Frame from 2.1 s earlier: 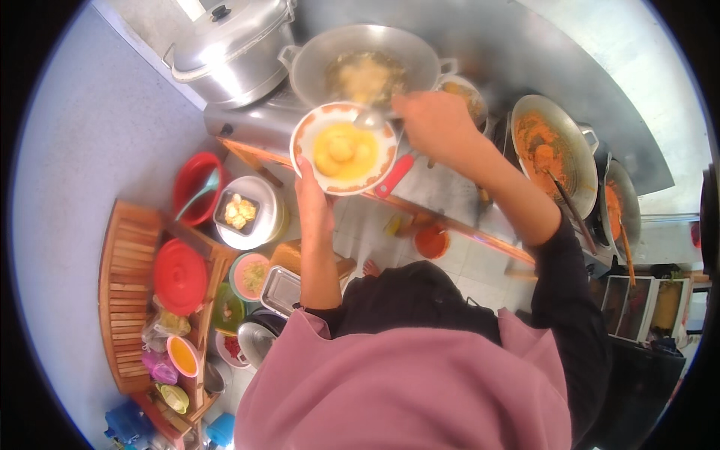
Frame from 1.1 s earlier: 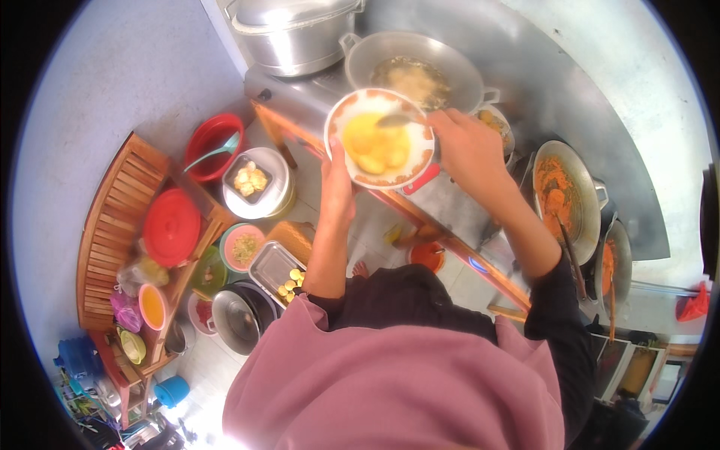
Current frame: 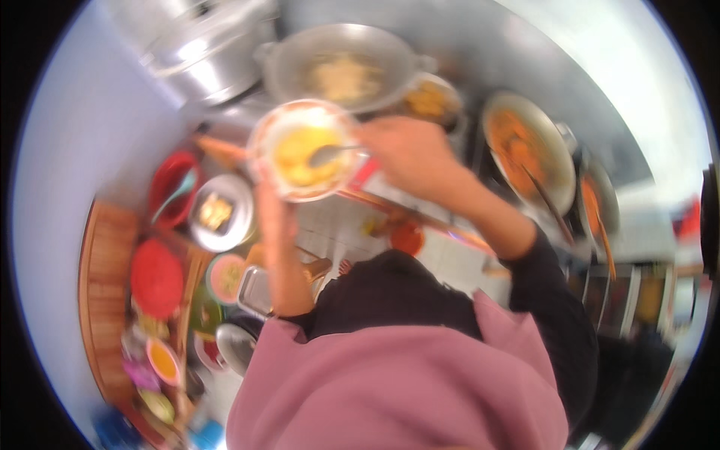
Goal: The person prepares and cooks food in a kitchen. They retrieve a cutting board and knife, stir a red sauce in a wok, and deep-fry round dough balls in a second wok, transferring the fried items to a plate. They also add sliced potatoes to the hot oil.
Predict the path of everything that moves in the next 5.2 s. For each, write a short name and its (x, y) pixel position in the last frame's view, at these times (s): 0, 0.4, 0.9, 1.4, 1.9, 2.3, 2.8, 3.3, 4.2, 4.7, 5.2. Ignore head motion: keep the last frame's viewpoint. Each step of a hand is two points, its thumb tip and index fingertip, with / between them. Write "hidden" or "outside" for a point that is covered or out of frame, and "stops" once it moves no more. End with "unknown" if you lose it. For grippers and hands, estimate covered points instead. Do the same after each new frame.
white bowl with orange patterned rim: (305, 150) (297, 152) (326, 162) (317, 159) (311, 144) (304, 152) (298, 130) (305, 122) (305, 125) (312, 125) (303, 138)
metal spoon: (328, 154) (325, 151) (367, 164) (339, 169) (321, 127) (326, 87) (317, 98) (326, 144) (314, 137) (343, 96) (380, 64)
yellow dough ball: hidden hidden hidden (318, 173) (301, 130) (316, 85) (303, 77) hidden hidden hidden hidden
yellow dough ball: hidden hidden hidden hidden hidden hidden hidden hidden (302, 144) (327, 94) (368, 86)
left hand: (258, 163)/(275, 152) (257, 161)/(266, 149) (281, 169)/(296, 158) (270, 168)/(292, 159) (266, 152)/(288, 145) (262, 160)/(282, 154) (258, 140)/(274, 136) (266, 132)/(276, 126) (266, 136)/(281, 130) (271, 133)/(286, 127) (263, 145)/(282, 141)
right hand: (375, 154)/(360, 138) (349, 173)/(351, 154) (387, 166)/(385, 159) (374, 167)/(372, 163) (351, 123)/(348, 120) (335, 83)/(343, 81) (356, 84)/(349, 80) (359, 127)/(356, 127) (347, 145)/(343, 139) (374, 96)/(371, 93) (396, 62)/(400, 61)

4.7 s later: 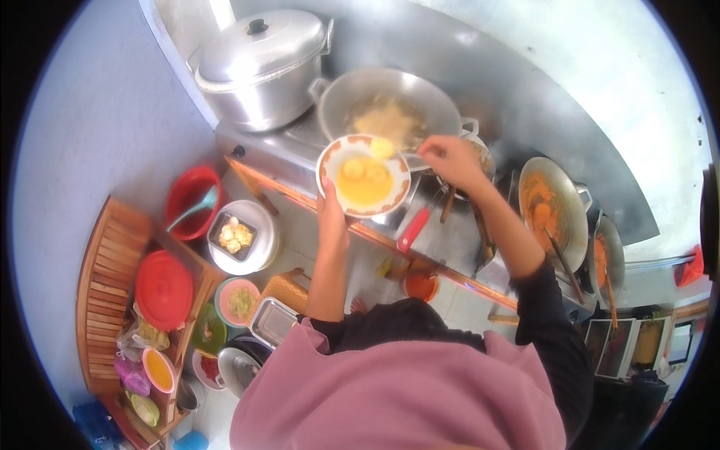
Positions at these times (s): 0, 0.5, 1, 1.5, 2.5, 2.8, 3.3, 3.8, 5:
white bowl with orange patterned rim: (363, 175) (354, 187) (366, 172) (352, 188) (353, 168) (352, 166) (333, 174) (366, 153) (374, 149)
metal spoon: (398, 152) (427, 119) (388, 142) (374, 202) (371, 187) (382, 113) (389, 85) (377, 116) (399, 130)
yellow dough ball: (382, 147) (413, 139) hidden hidden hidden hidden hidden hidden hidden
yellow dough ball: (353, 169) (343, 181) (355, 166) (351, 207) (354, 187) (365, 108) (378, 108) hidden hidden
yellow dough ball: (377, 173) (366, 185) (379, 171) (358, 183) (364, 163) (361, 160) (342, 167) (375, 150) (387, 125)
left hand: (324, 178)/(335, 172) (315, 190)/(330, 185) (327, 170)/(339, 166) (316, 189)/(324, 185) (313, 171)/(330, 168) (314, 170)/(328, 167) (292, 181)/(308, 176) (325, 153)/(339, 152) (335, 148)/(347, 146)
right hand: (428, 157)/(425, 153) (444, 120)/(446, 118) (427, 152)/(421, 145) (398, 205)/(392, 204) (405, 184)/(399, 180) (406, 115)/(400, 113) (410, 87)/(409, 83) (423, 108)/(415, 106) (434, 131)/(428, 129)

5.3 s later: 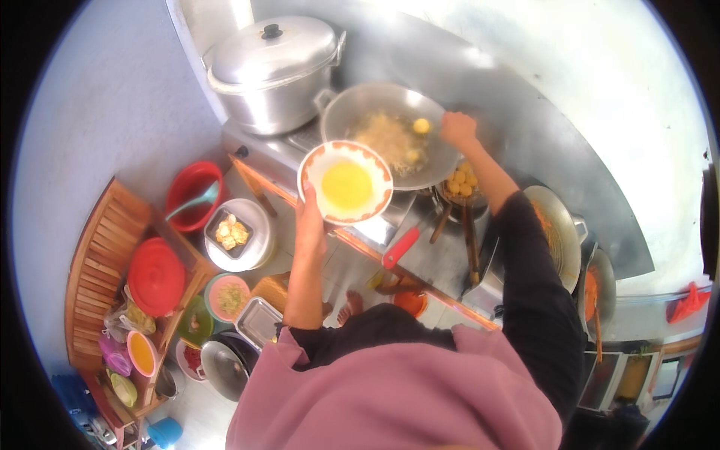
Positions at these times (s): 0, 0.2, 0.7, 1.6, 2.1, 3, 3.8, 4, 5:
white bowl with orange patterned rim: (345, 182) (332, 202) (393, 232) (413, 264) (419, 253) (419, 253) (419, 253) (419, 253) hidden
metal spoon: (433, 128) (419, 124) (390, 179) (433, 250) (433, 250) (433, 250) (433, 250) (433, 250) hidden
metal spatula with dark wooden handle: (549, 288) (549, 288) (549, 288) (554, 274) (560, 255) (554, 263) (548, 294) stops
left hand: (304, 182)/(322, 181) (291, 201)/(308, 198) (330, 218)/(348, 211) (377, 263)/(379, 262) (388, 254)/(386, 250) (334, 418)/(336, 421) (328, 364)/(323, 363) (338, 358)/(331, 359) (456, 299)/(444, 293)
right hand: (444, 129)/(443, 127) (435, 120)/(435, 119) (434, 197)/(428, 195) (576, 281)/(573, 277) (578, 268)/(575, 263) (564, 274)/(565, 268) (481, 310)/(479, 312) (510, 331)/(510, 331) (401, 449)/(393, 449)

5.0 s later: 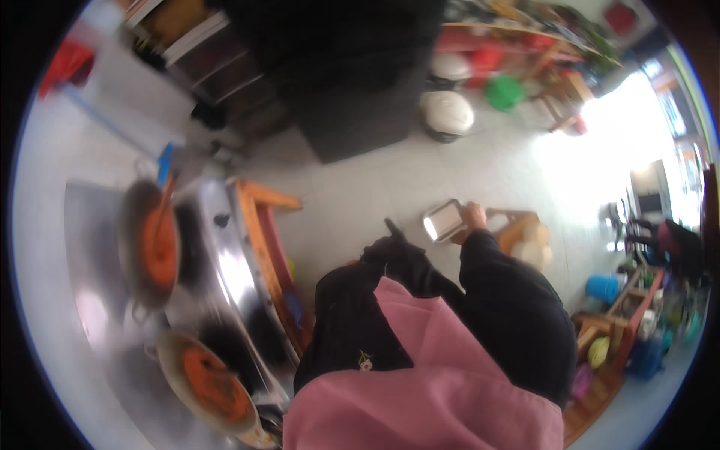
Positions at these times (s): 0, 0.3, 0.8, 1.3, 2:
left hand: (298, 330)/(305, 338) (295, 297)/(297, 308) (335, 246)/(329, 257) (381, 163)/(373, 169) (480, 105)/(473, 103)
right hand: (461, 206)/(465, 210) (495, 262)/(497, 263) (476, 303)/(475, 298) (490, 238)/(487, 233) (542, 221)/(539, 220)

